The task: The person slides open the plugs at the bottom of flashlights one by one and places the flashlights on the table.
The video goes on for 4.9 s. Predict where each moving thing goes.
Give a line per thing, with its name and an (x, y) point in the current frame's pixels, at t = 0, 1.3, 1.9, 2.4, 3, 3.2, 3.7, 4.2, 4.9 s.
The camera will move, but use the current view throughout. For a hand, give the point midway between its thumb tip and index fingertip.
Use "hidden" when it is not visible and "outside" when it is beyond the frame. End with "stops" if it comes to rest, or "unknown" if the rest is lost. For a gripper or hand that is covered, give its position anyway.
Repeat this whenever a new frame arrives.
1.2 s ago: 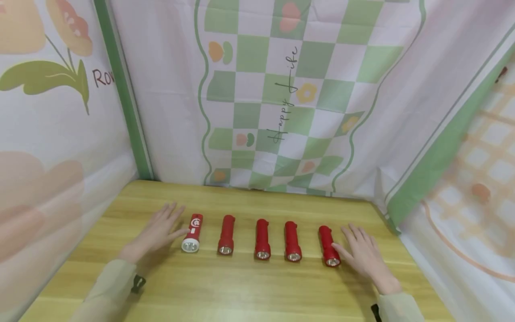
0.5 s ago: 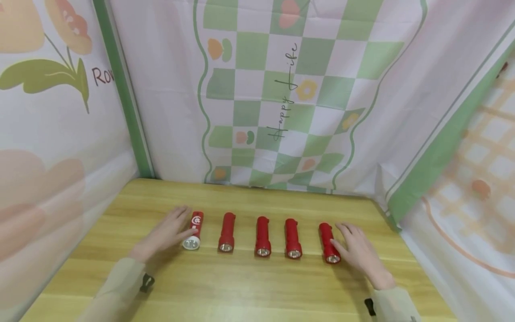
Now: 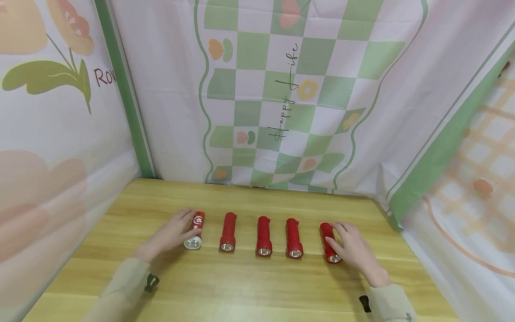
right hand: (339, 231) (315, 223) (300, 221) (289, 220) (279, 219) (276, 219) (267, 218) (259, 218) (246, 216)

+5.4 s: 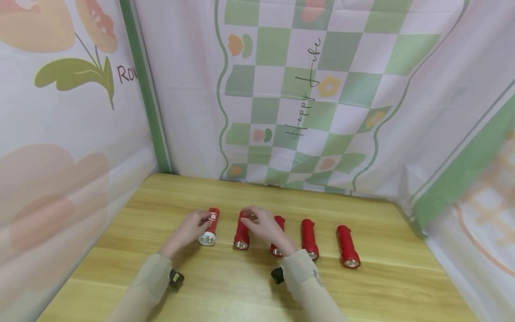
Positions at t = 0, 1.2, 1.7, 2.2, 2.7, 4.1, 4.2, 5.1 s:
red flashlight with white logo and white rim: (210, 226) (210, 226) (210, 226) (209, 226) (209, 227) (210, 224) (210, 223) (219, 215)
left hand: (223, 219) (223, 219) (223, 219) (223, 220) (222, 220) (222, 217) (223, 215) (229, 208)
right hand: (253, 216) (236, 219) (231, 221) (224, 224) (220, 225) (220, 222) (221, 221) (230, 213)

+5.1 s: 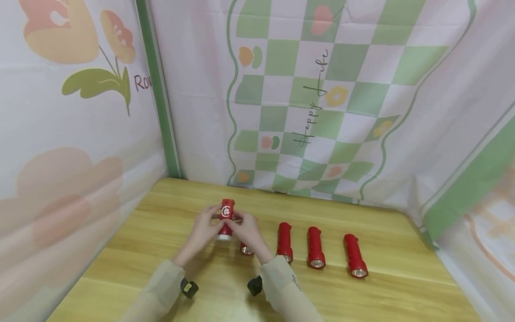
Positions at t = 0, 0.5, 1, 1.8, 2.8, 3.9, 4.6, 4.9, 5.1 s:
red flashlight with white logo and white rim: (226, 219) (233, 220) (237, 221) (241, 222) (246, 226) (250, 233) (250, 237) stops
left hand: (236, 213) (242, 212) (245, 213) (246, 213) (246, 212) (249, 216) stops
right hand: (237, 217) (245, 216) (250, 217) (252, 216) (254, 219) (257, 227) (258, 230) stops

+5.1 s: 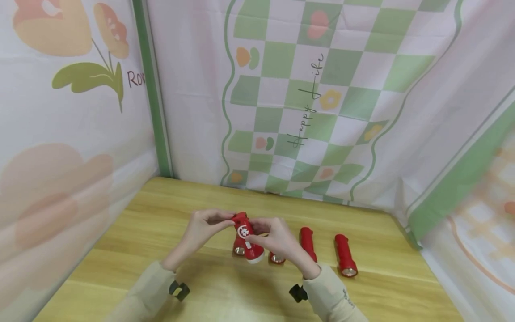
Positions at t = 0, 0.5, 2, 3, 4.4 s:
red flashlight with white logo and white rim: (247, 237) (247, 238) (245, 233) (243, 233) (237, 231)
right hand: (256, 231) (255, 231) (251, 224) (251, 225) (246, 223)

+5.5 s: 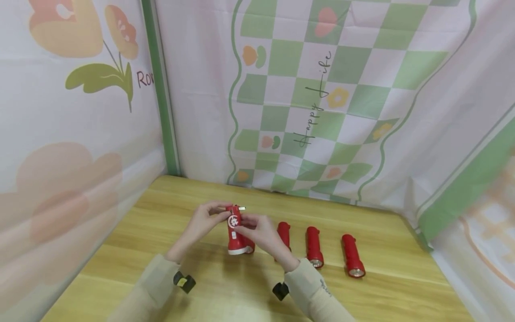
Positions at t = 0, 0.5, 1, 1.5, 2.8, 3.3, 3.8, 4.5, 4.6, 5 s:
red flashlight with white logo and white rim: (235, 230) (234, 230) (230, 228) (227, 229) (222, 226) (220, 227) stops
left hand: (242, 210) (241, 209) (237, 209) (235, 210) (232, 208) stops
right hand: (245, 223) (246, 226) (243, 227) (239, 231) (234, 229) (231, 232) (229, 230) (226, 230) stops

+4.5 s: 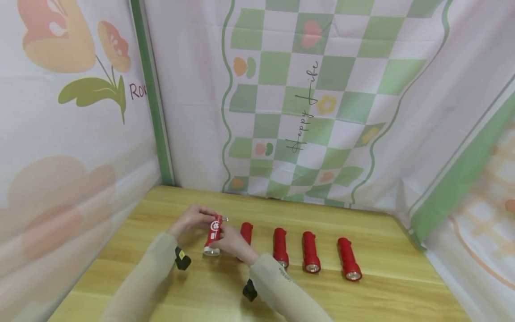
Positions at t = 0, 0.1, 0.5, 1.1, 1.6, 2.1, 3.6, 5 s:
left hand: (227, 219) (227, 219) (227, 219) (226, 222) (227, 222) (228, 222) (250, 217) (257, 228)
right hand: (222, 237) (221, 237) (220, 240) (219, 244) (219, 244) (224, 237) (257, 229) (256, 241)

